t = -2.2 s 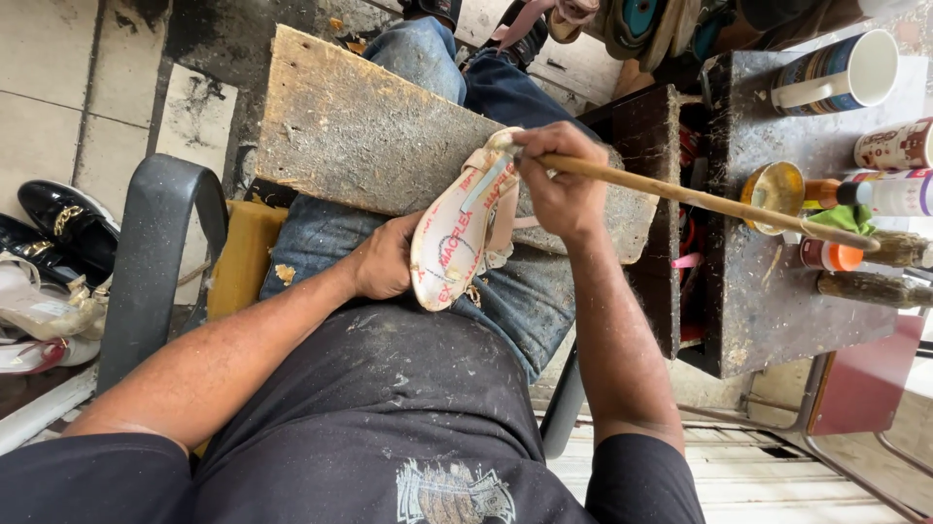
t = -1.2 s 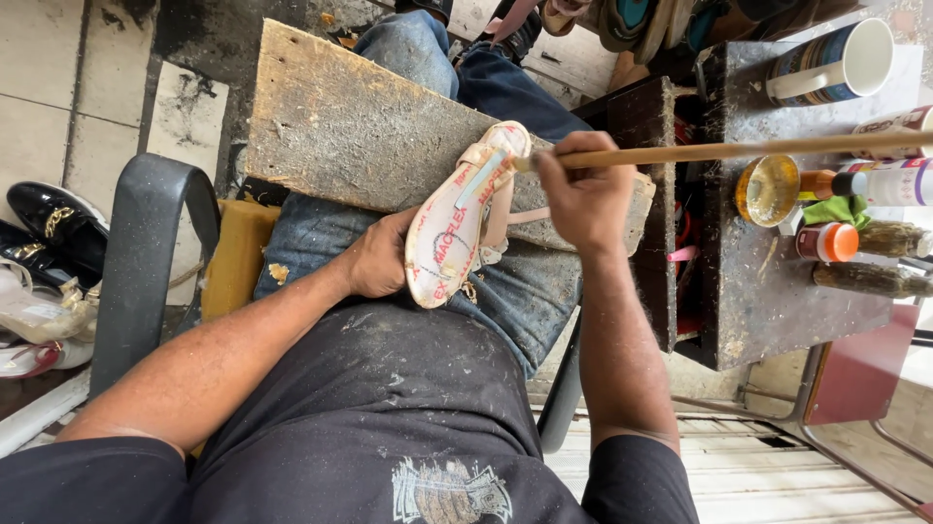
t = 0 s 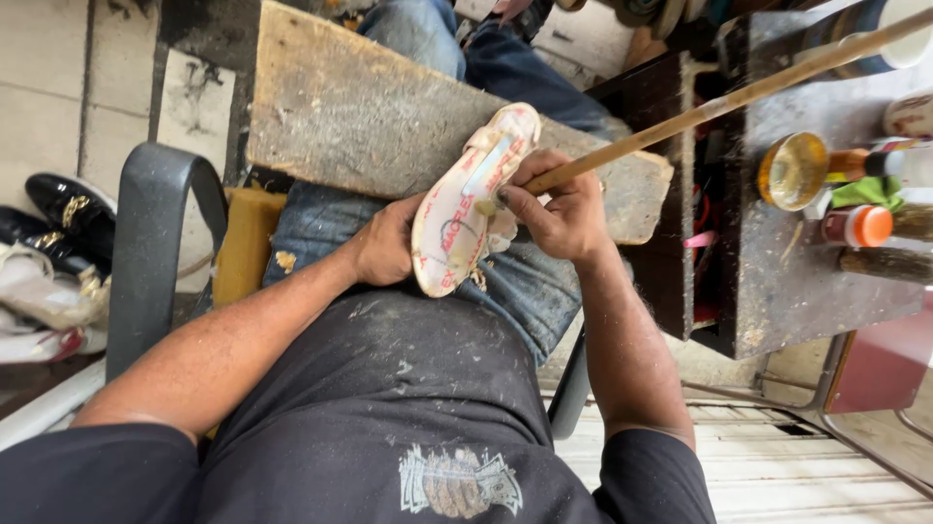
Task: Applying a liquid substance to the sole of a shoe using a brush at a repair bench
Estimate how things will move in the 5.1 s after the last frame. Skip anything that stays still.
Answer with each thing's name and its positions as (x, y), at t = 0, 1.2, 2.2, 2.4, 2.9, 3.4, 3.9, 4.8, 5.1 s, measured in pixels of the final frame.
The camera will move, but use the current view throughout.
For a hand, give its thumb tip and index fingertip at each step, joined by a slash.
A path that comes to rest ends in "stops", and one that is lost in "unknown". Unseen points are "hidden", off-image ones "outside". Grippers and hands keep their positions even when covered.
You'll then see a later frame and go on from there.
long wooden-handled brush: (714, 109) (653, 334) (642, 293) (655, 212) (792, 163) (540, 257) (651, 150) (717, 142) (732, 115)
pink strapped sandal with printed sole: (472, 201) (467, 191) (469, 194) (471, 182) (470, 220) (467, 270) (535, 144) outside outside
left hand: (457, 261)/(454, 218) (450, 258)/(448, 213) (456, 258)/(451, 215) (444, 247)/(443, 219) (453, 277)/(456, 254) (435, 281)/(469, 264) (482, 237)/(482, 130) outside outside
right hand: (503, 188)/(517, 177) (490, 292)/(510, 298) (452, 270)/(466, 275) (444, 200)/(463, 200) (625, 233)/(631, 235) (546, 287)/(545, 280) (520, 238)/(545, 225) (634, 198)/(629, 173) (658, 162)/(648, 147)

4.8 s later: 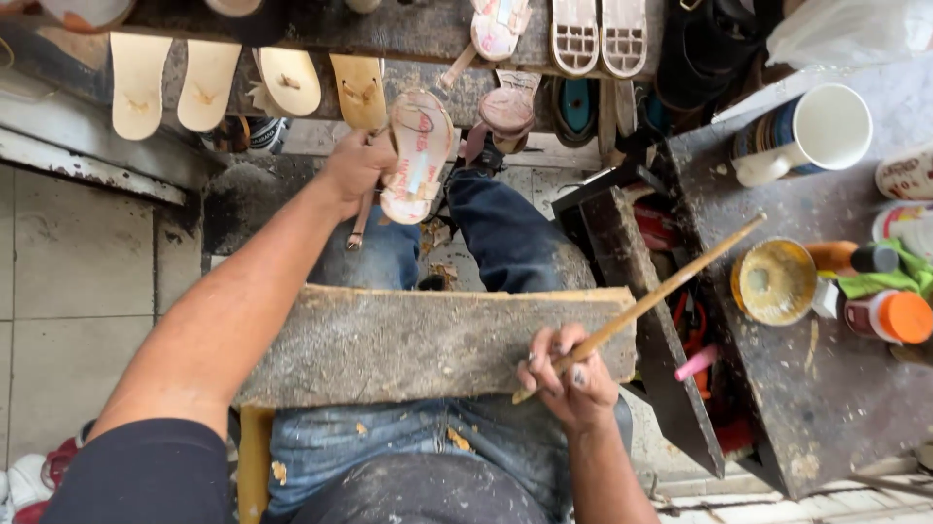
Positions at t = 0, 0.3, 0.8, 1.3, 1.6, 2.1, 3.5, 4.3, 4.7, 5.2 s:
long wooden-handled brush: (641, 306) (643, 284) (639, 264) (649, 279) (645, 289) (647, 298) (658, 314) (726, 385) outside outside
pink strapped sandal with printed sole: (415, 156) (455, 109) (471, 127) (473, 122) (475, 111) stops
pink sandal with flower ornament and printed sole: (499, 26) (499, 26) (499, 26) (499, 26) (499, 26) outside (480, 400) (460, 401) (464, 413) (500, 437)
left hand: (391, 180)/(399, 147) (442, 90)/(436, 68) (479, 77)/(465, 59) (470, 89)/(441, 72) (464, 173)/(445, 158) (534, 53)/outside (409, 487)/(385, 428) (410, 419)/(449, 417) (419, 431)/(458, 415) (448, 477)/(487, 441)
right hand: (572, 376)/(561, 351) (573, 354)/(563, 334) (571, 327)/(559, 311) (577, 347)/(567, 328) (574, 357)/(563, 333) (575, 368)/(563, 344) (560, 379)/(576, 355) (662, 384)/(648, 374) (843, 322)/(851, 327) (816, 282)/(826, 288)

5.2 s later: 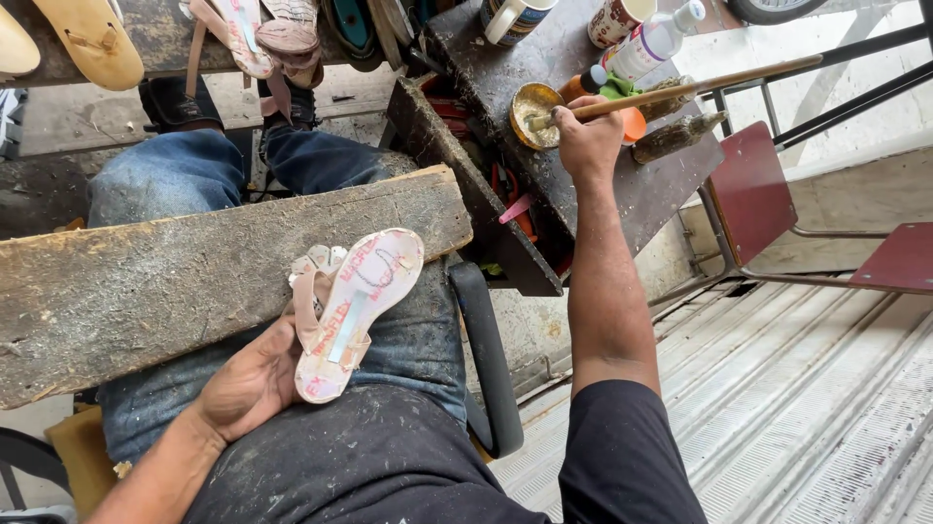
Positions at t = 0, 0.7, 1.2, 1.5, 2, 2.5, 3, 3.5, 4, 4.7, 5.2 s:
long wooden-handled brush: (678, 90) (637, 174) (509, 305) (500, 334) (519, 320) (543, 297) (540, 280) (554, 242) (525, 286) (545, 228) (527, 256)
left hand: (294, 330)/(330, 297) (332, 344)/(327, 338) (332, 344)/(317, 345) (330, 342)/(313, 346) (325, 343)/(314, 346) (325, 344)/(315, 345) (323, 342)/(313, 345) (323, 342)/(312, 344) (324, 342)/(310, 345) (322, 343)/(310, 347) (329, 339)/(315, 341)
right hand: (559, 110)/(565, 111) (574, 156)/(583, 158) (396, 262)/(408, 270) (396, 263)/(404, 275) (413, 251)/(421, 258) (431, 241)/(439, 248) (418, 248)/(424, 254) (400, 255)/(410, 259) (382, 269)/(391, 278) (405, 226)/(419, 227) (399, 279)/(403, 281)

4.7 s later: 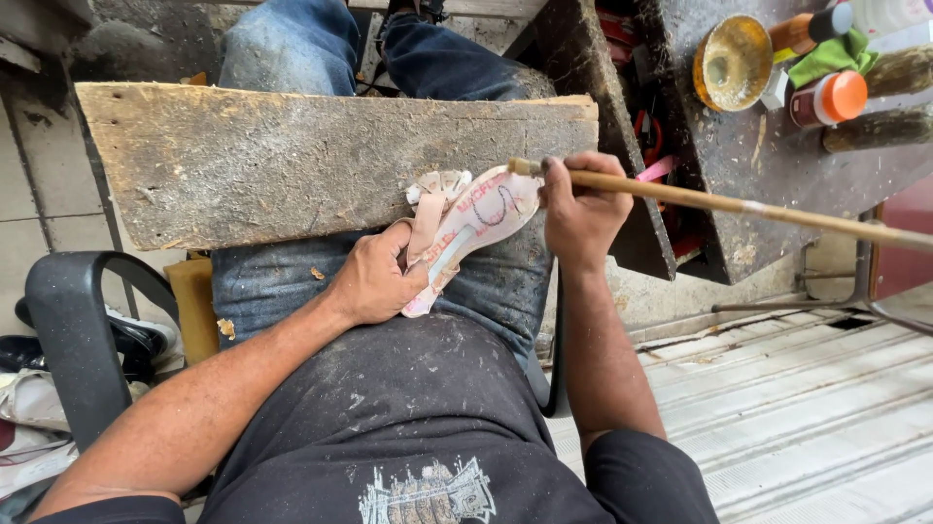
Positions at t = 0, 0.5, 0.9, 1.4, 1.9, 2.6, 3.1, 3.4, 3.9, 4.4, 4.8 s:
long wooden-handled brush: (722, 204) (683, 231) outside outside (865, 123) (634, 297) (619, 290) (647, 296) (655, 271) (676, 257) (671, 252)
pink sandal with flower ornament and printed sole: (469, 233) (467, 236) (448, 241) (460, 246) (463, 241) (466, 234) (457, 244) (444, 245) stops
left hand: (419, 260)/(407, 261) (429, 260)/(413, 257) (407, 260)/(432, 235) (414, 248)/(445, 230) (423, 226)/(465, 241) (426, 231)/(472, 251) (414, 233)/(464, 236) (415, 233)/(454, 242) (420, 250)/(441, 258) (420, 236)/(441, 247) (417, 238)/(433, 245)
right hand: (544, 159)/(560, 164) (521, 217)/(526, 221) (783, 66)/(796, 65) (779, 43)/(784, 54) (804, 87)/(803, 108) (493, 249)/(500, 263) (489, 272)/(507, 273) (510, 233)/(523, 247) (499, 221)/(512, 235) (504, 220)/(513, 231) (508, 223)/(518, 234)

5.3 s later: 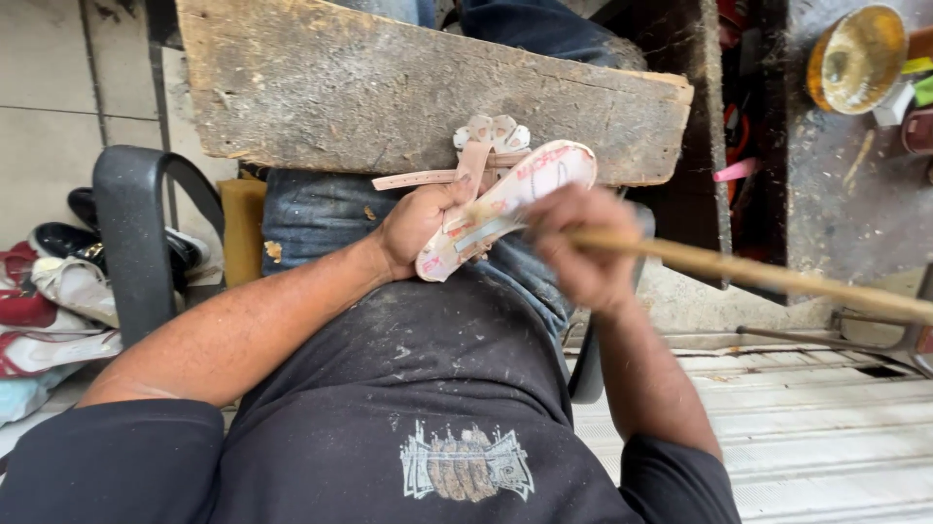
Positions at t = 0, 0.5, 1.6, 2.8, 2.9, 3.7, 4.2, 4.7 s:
long wooden-handled brush: (707, 262) (739, 219) (693, 252) (607, 284) (741, 249) (790, 239) (777, 242) (767, 253)
left hand: (478, 186)/(497, 199) (478, 185)/(494, 204) (474, 168)/(501, 188) stops
right hand: (537, 229)/(548, 236) (587, 158)/(602, 164) (539, 235)/(545, 243) (519, 215)/(528, 228) (565, 174)/(575, 188) (627, 163)/(643, 171) (600, 165)/(614, 176) (607, 169)/(615, 172)

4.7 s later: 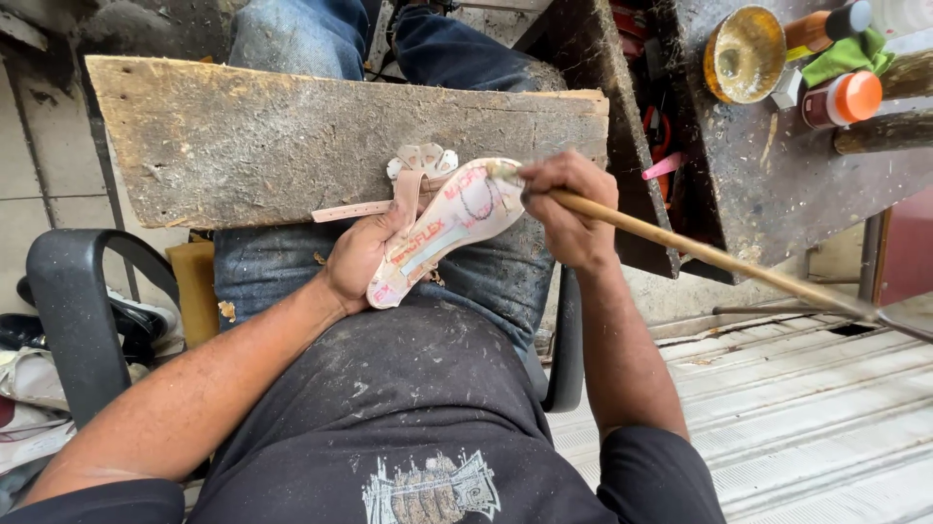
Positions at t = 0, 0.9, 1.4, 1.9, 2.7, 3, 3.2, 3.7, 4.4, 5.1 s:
long wooden-handled brush: (685, 245) outside outside outside (730, 177) (653, 199) (643, 228) (759, 268) (738, 279) (759, 277)
pink sandal with flower ornament and printed sole: (442, 230) (441, 212) (447, 200) (447, 187) (451, 182) (440, 184) (444, 177) (444, 306) (425, 308) (431, 292)
left hand: (407, 202)/(435, 215) (398, 291)/(388, 184) (420, 259)/(390, 163) (424, 240)/(397, 149) (427, 226)/(389, 164) (425, 219)/(396, 165) (431, 222)/(402, 164) (397, 279)/(422, 204) (387, 273)/(429, 209) (418, 241)/(453, 168)
right hand: (531, 188)/(538, 189) (781, 54)/(789, 50) (805, 28)/(813, 46) (795, 27)/(812, 28) (683, 154)/(701, 155) (486, 173)/(518, 175) (456, 196)/(492, 201) (553, 192)/(603, 204) (535, 232)/(562, 273) (506, 202)/(565, 216)

